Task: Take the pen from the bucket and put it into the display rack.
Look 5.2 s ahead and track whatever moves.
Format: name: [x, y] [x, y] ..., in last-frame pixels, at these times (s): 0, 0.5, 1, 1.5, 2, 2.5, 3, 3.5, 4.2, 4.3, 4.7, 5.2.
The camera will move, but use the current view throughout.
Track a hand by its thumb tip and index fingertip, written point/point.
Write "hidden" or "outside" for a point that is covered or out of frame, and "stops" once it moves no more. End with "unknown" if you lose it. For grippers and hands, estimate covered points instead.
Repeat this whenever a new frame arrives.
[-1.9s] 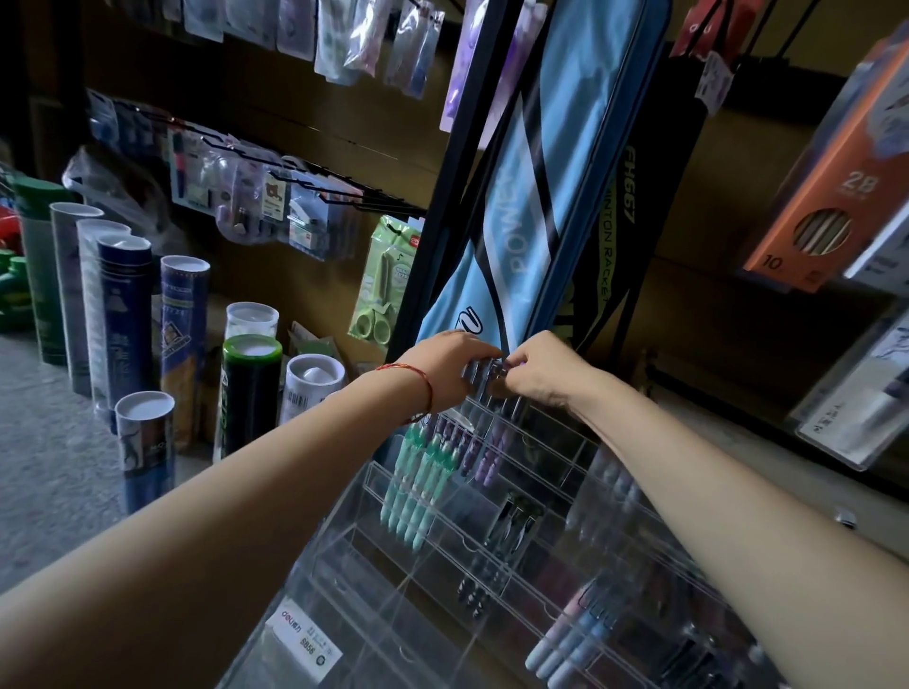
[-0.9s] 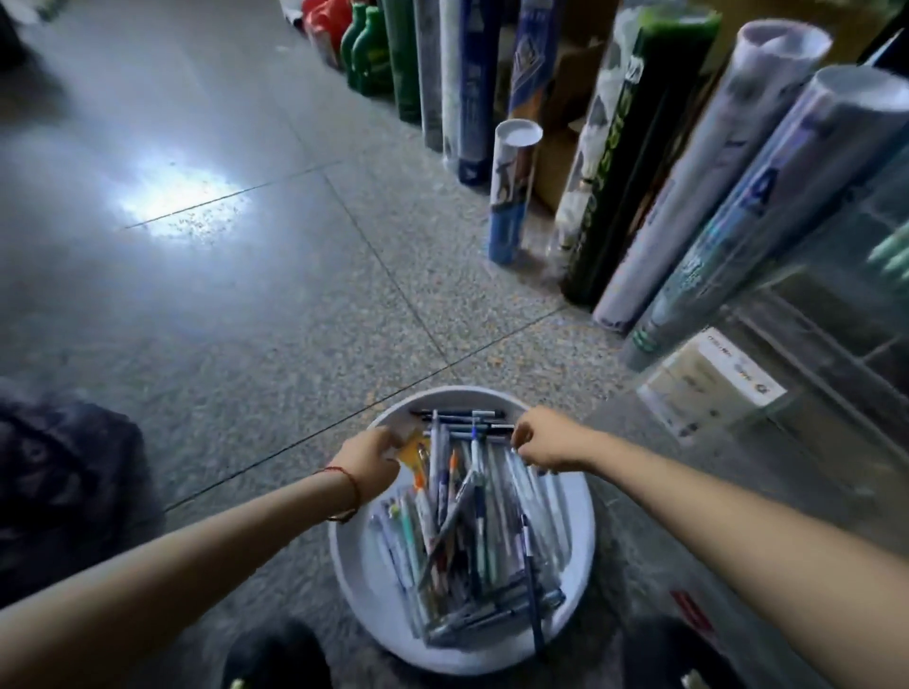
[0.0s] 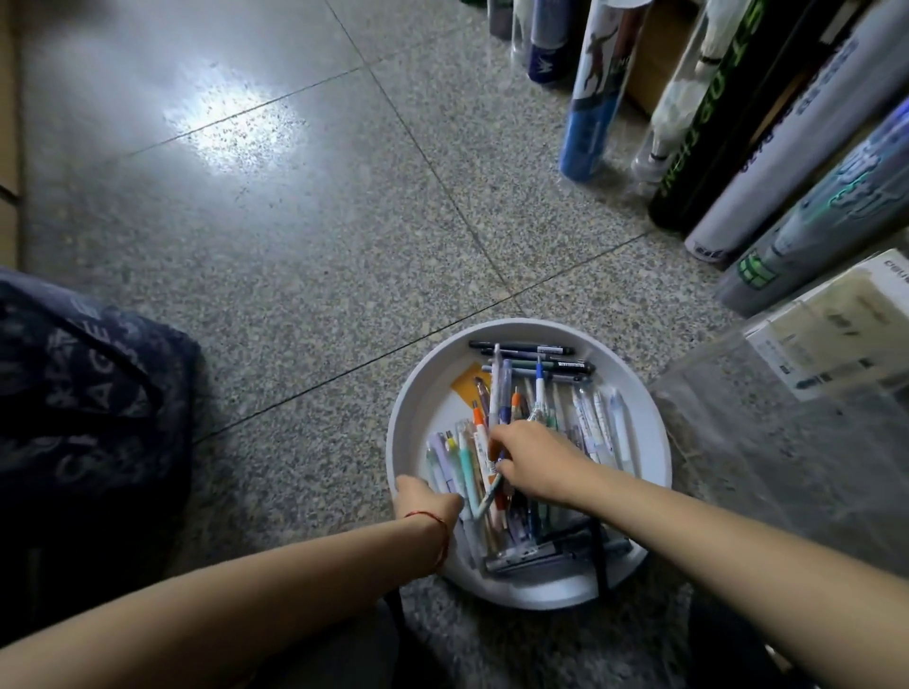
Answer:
pale blue-white pen: [442, 486] [442, 486] [445, 473] [433, 469] [455, 484] [472, 476] [476, 451] [533, 414] outside outside outside outside
light green pen: hidden hidden hidden [550, 488] [550, 488] [556, 475] [555, 400] [557, 404] outside hidden hidden outside
mint and white pen: hidden hidden hidden [561, 488] [561, 488] [565, 479] [570, 428] [572, 428] outside hidden hidden hidden
left hand: [453, 499]/[424, 492] [460, 494]/[452, 497] [469, 491]/[457, 494] [445, 487]/[441, 489] [470, 453]/[474, 466] [487, 461]/[486, 464] [494, 444]/[494, 441] [557, 407]/[561, 403] outside unknown
right hand: [501, 457]/[490, 455] [480, 479]/[476, 477] [499, 443]/[488, 449] [549, 433]/[543, 398] [541, 436]/[532, 398] [541, 438]/[550, 437] [545, 386]/[551, 381] [546, 384]/[547, 380] outside unknown

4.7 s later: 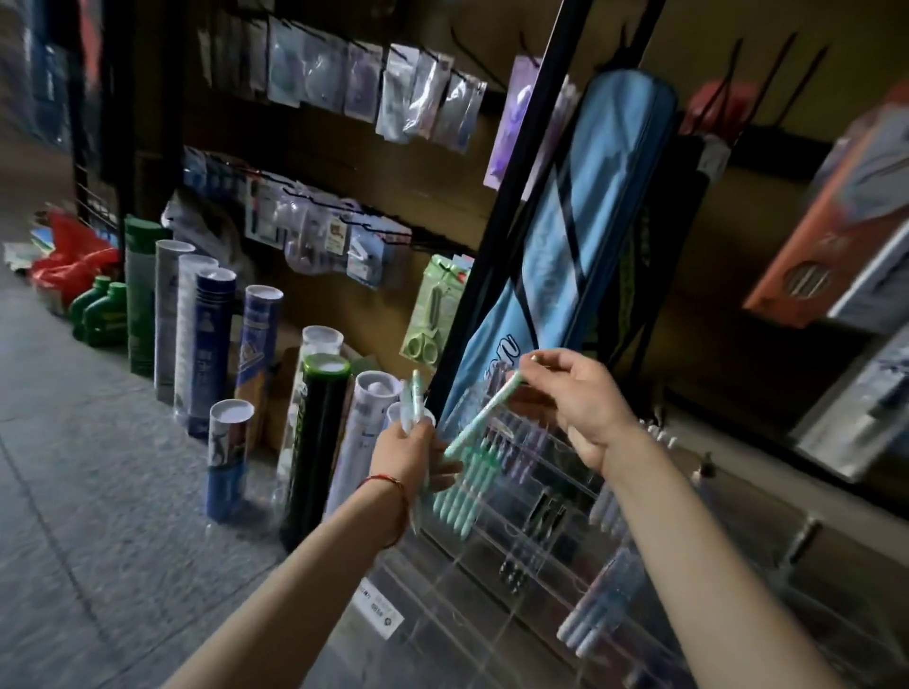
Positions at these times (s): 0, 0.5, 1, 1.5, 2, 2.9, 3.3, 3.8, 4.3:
pale blue-white pen: [408, 429] [388, 428] [406, 439] [397, 458] [443, 457] [650, 665] [662, 676] outside outside
light green pen: [418, 433] [398, 425] [417, 436] [416, 440] [473, 440] outside outside outside outside
mint and white pen: [481, 415] [447, 425] [445, 459] stops
left hand: [430, 421]/[440, 433] [410, 424]/[417, 431] [430, 434]/[435, 438] [425, 432]/[441, 444] [479, 446]/[485, 456] [661, 640]/outside [629, 648]/outside outside outside
right hand: [516, 362]/[518, 363] [460, 381]/[464, 383] [446, 419]/[442, 426] [459, 373]/[455, 361] [487, 398]/[482, 395] [731, 656]/[715, 635] [727, 657]/[708, 634] outside [662, 682]/[649, 670]

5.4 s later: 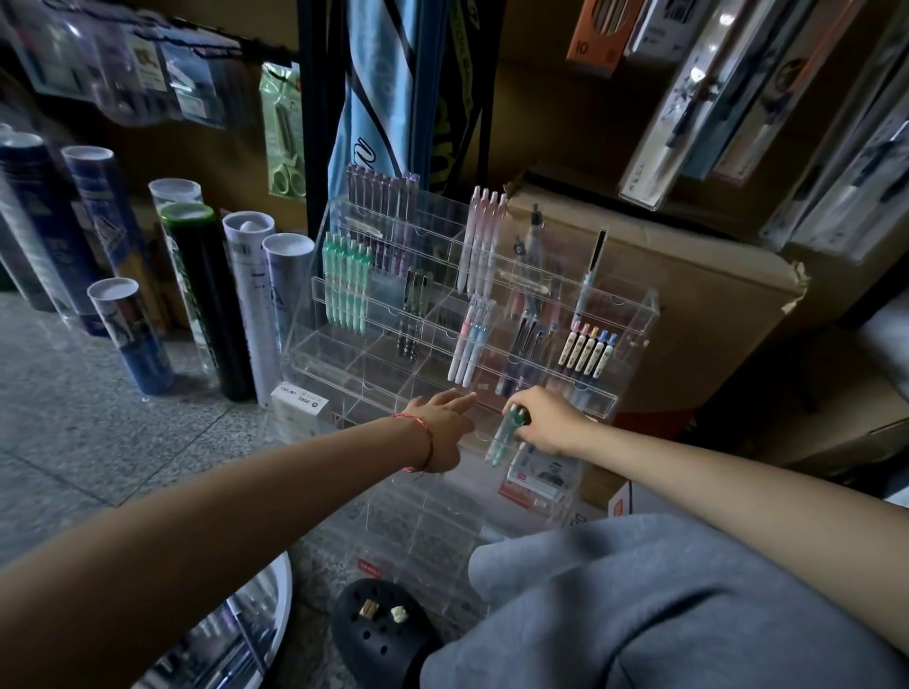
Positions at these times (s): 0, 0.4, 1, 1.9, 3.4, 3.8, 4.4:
teal-grip clear pen: hidden hidden hidden outside [60, 672] [42, 687] [99, 676]
black pen: hidden hidden [245, 628] [245, 628] [245, 628] [245, 628] [215, 621]
left hand: [447, 440]/[478, 419] [400, 433]/[430, 415] [22, 655]/[29, 651] outside [44, 670]/[66, 672] [58, 665]/[67, 662] [111, 666]/[118, 661]
right hand: [510, 432]/[502, 414] [512, 357]/[489, 332] [231, 536]/[241, 540] [163, 611]/[151, 615] outside [212, 584]/[204, 591] [211, 610]/[217, 593]

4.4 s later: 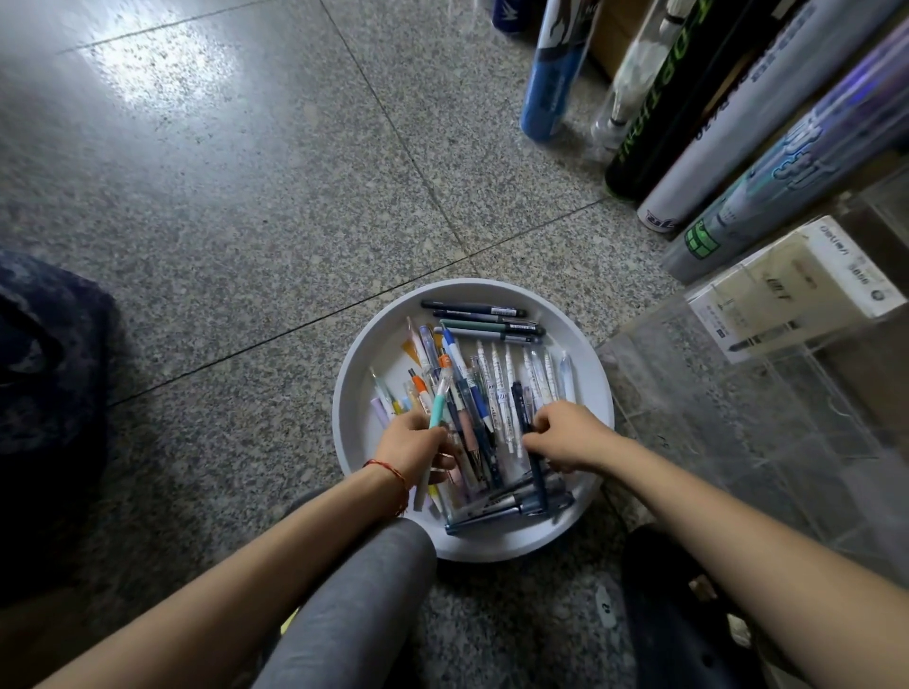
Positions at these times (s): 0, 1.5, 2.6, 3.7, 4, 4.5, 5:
teal-grip clear pen: [432, 433] hidden hidden hidden [537, 567] stops
clear pen with dark core: hidden [618, 535] hidden hidden outside outside outside
black pen: [535, 462] [603, 522] hidden outside outside outside outside
metallic blue pen: [508, 514] [541, 499] outside outside outside outside outside
silver-capped clear pen: hidden [632, 521] hidden outside hidden hidden hidden
left hand: [443, 433]/[448, 431] [712, 510]/[700, 522] unknown
right hand: [526, 437]/[549, 437] [680, 488]/[697, 499] unknown

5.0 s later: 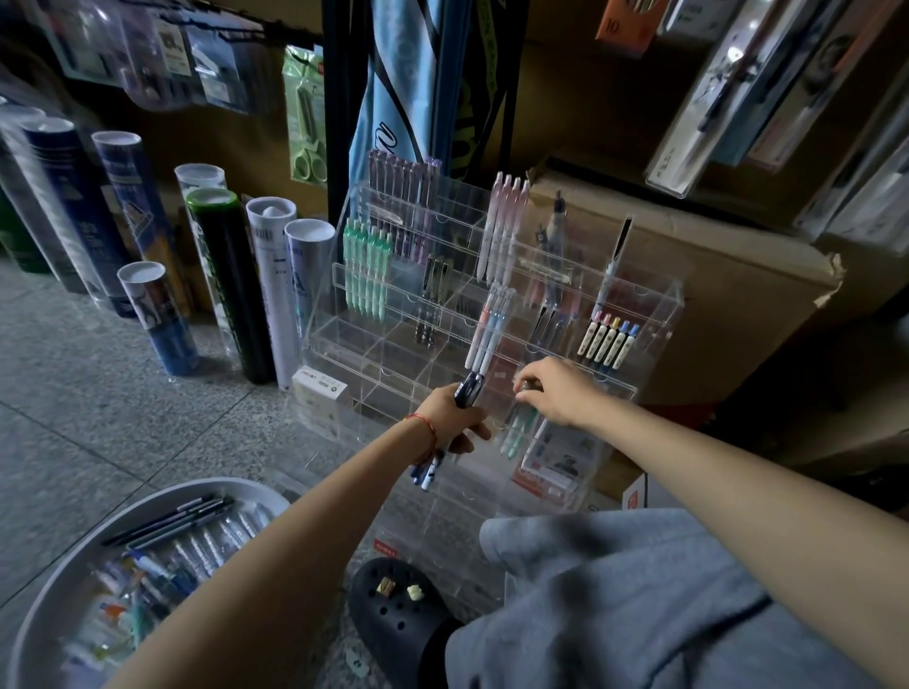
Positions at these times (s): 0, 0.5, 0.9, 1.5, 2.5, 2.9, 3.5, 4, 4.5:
black pen: [446, 426] [443, 417] [476, 450] [510, 404] hidden hidden [504, 422] stops
metallic blue pen: [453, 433] [450, 428] [489, 458] [492, 401] [484, 447] [478, 455] [530, 362] [504, 393] [498, 411]
silver-capped clear pen: hidden hidden [482, 462] [483, 408] [465, 454] [453, 456] [450, 437] [442, 439] [441, 436]
left hand: [484, 407]/[481, 398] [494, 397]/[502, 401] [534, 420]/[549, 426] [495, 414]/[498, 366] [499, 436]/[522, 426] [491, 441]/[526, 421] [475, 431]/[484, 368] [465, 430]/[480, 370] [468, 425]/[478, 373]
right hand: [511, 391]/[510, 387] [516, 363]/[496, 332] [477, 379]/[469, 380] [515, 355]/[509, 356] [498, 373]/[482, 376] [503, 390]/[482, 381] [535, 337]/[535, 330] [492, 370]/[492, 366] [496, 401]/[492, 391]

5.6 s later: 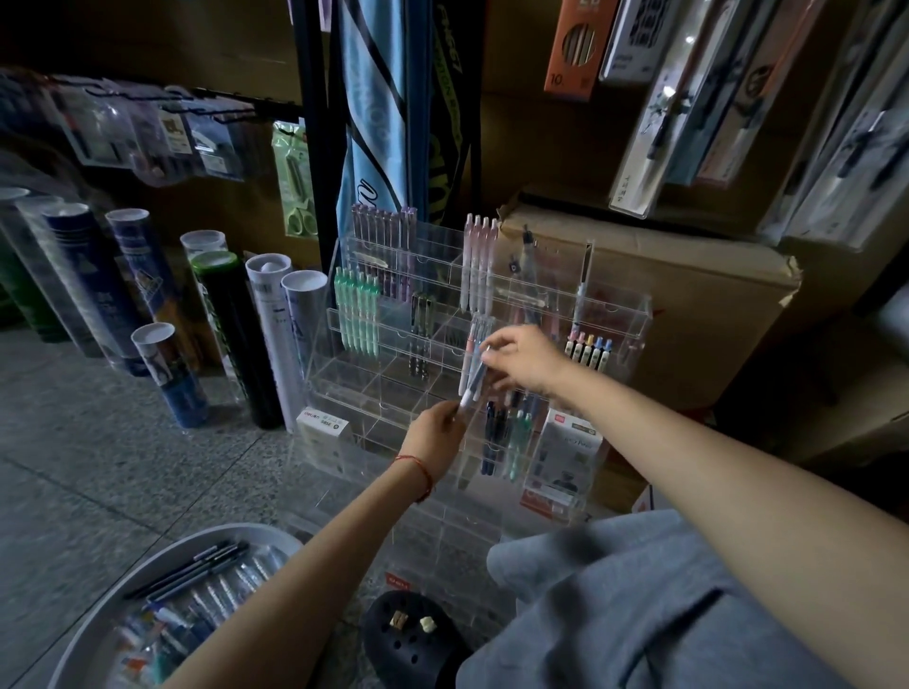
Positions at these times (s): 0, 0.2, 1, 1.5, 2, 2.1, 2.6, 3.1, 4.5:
silver-capped clear pen: [473, 382] [489, 378] [478, 411] [478, 414] [476, 422] [476, 423] [468, 442] [465, 454] hidden
left hand: [459, 419]/[471, 421] [442, 436]/[468, 388] [438, 449]/[464, 395] [435, 452]/[465, 398] [435, 456]/[465, 399] [437, 455]/[464, 399] [436, 455]/[462, 398] [395, 456]/[425, 405] outside/[156, 666]
right hand: [482, 353]/[477, 350] [491, 343]/[485, 334] [473, 391]/[476, 386] [475, 391]/[476, 387] [476, 393]/[476, 391] [477, 393]/[478, 392] [485, 413]/[473, 405] [474, 400]/[464, 392] [284, 594]/[278, 583]

